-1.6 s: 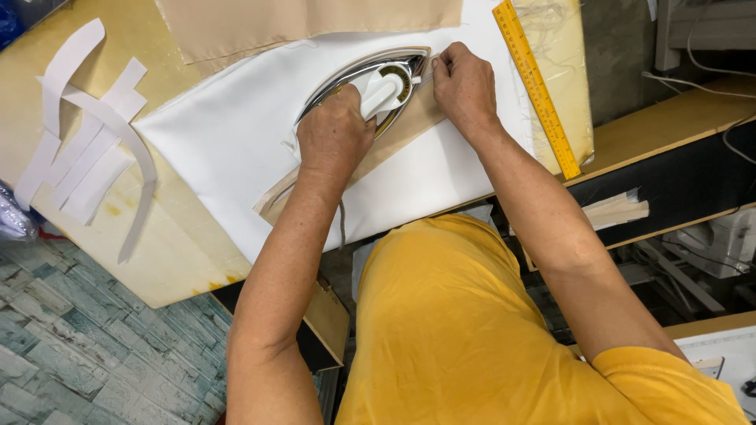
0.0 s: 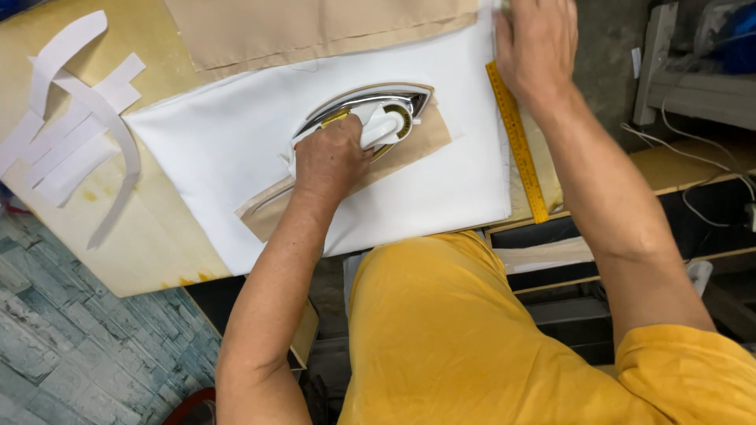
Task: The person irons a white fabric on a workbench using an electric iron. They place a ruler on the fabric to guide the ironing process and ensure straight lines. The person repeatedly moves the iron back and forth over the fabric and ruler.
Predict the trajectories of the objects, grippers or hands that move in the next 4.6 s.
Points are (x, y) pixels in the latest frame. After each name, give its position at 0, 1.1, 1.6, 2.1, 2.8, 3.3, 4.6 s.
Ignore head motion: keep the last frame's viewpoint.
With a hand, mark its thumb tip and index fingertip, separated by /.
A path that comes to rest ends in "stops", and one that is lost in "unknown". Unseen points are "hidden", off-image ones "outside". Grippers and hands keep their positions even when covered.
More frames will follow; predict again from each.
white and chrome electric iron: (358, 126) (362, 129) (371, 140) (370, 147) (371, 150) (372, 164) (293, 147)
yellow ruler: (517, 142) (521, 139) (505, 95) (503, 71) (495, 62) (474, 72) (478, 73)
left hand: (366, 142)/(349, 139) (373, 139)/(357, 134) (375, 148)/(374, 139) (384, 160)/(370, 157) (382, 168)/(370, 170) (385, 179)/(370, 186) (296, 160)/(283, 155)
right hand: (505, 16)/outside (513, 139)/(529, 120) (502, 102)/(497, 77) (491, 76)/(487, 50) (484, 68)/(462, 56) (452, 84)/(433, 77) (440, 120)/(444, 81)

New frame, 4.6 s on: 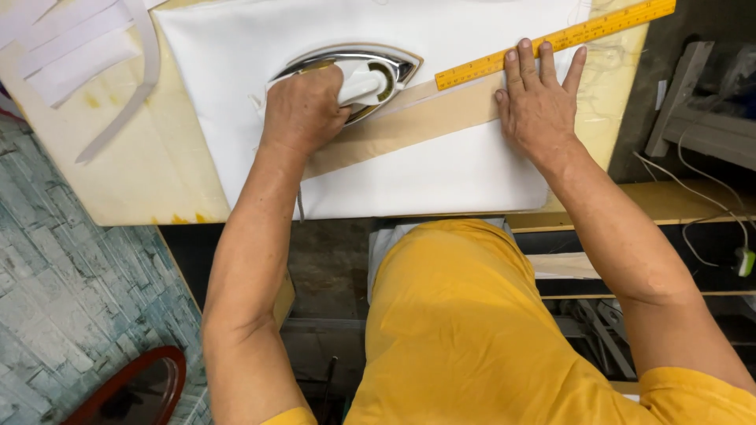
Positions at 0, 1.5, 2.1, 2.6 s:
white and chrome electric iron: (340, 86) (348, 113) (346, 119) (336, 136)
yellow ruler: (555, 42) (547, 46) (547, 45) (503, 57)
left hand: (339, 102)/(328, 92) (347, 127)/(334, 123) (356, 133)/(337, 130) (346, 155)/(330, 153)
right hand: (499, 90)/(511, 49) (495, 93)/(508, 51) (499, 84)/(516, 44) (460, 93)/(477, 55)

